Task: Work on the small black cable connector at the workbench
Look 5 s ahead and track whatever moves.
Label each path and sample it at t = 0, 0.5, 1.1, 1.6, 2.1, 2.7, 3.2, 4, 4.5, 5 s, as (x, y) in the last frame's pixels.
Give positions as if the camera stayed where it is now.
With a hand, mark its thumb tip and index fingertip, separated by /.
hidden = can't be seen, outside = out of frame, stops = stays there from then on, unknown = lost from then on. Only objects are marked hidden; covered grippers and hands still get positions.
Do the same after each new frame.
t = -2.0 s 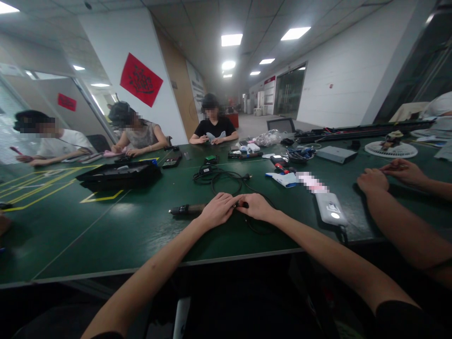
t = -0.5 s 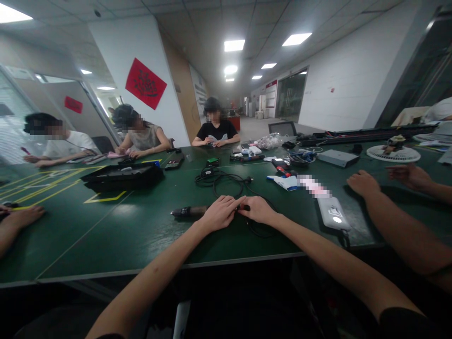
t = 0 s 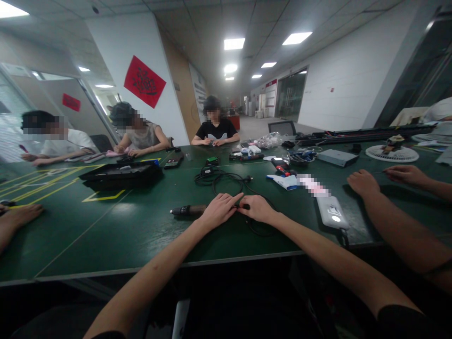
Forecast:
dark electric screwdriver: (200, 210) (200, 210) (200, 209) (137, 221) (138, 218) (140, 214) (199, 209) (193, 210) stops
black power cable with connector: (231, 185) (231, 185) (230, 185) (221, 191) (219, 193) (217, 195) (228, 185) stops
left hand: (236, 209)/(244, 194) (235, 209)/(244, 196) (234, 208)/(244, 197) (175, 197)/(180, 187) unknown
right hand: (239, 209)/(241, 209) (239, 209)/(240, 209) (239, 210)/(240, 209) (242, 200)/(241, 201) (242, 203)/(242, 203) (243, 200)/(237, 194) (244, 205)/(242, 206) (241, 211)/(241, 212) (243, 211)/(239, 212) (242, 211)/(245, 211)

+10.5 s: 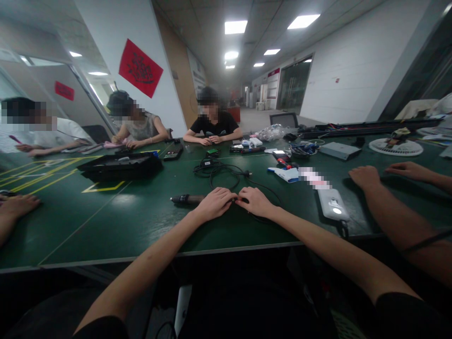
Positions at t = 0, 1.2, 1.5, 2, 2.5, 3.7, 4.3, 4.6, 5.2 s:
left hand: (231, 203)/(239, 197) (232, 203)/(242, 194) (233, 202)/(241, 194) (229, 196)/(226, 199) (226, 201)/(235, 198) (231, 203)/(231, 200) stops

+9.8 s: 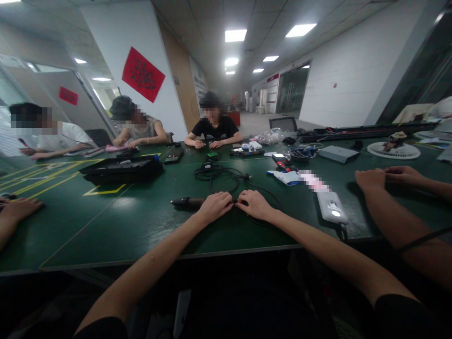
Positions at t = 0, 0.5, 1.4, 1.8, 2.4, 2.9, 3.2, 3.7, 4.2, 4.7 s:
left hand: (232, 205)/(231, 203) (231, 206)/(233, 202) (232, 205)/(231, 203) (231, 205)/(232, 203) (232, 205)/(235, 202) (232, 204)/(239, 197) (232, 204)/(241, 195) stops

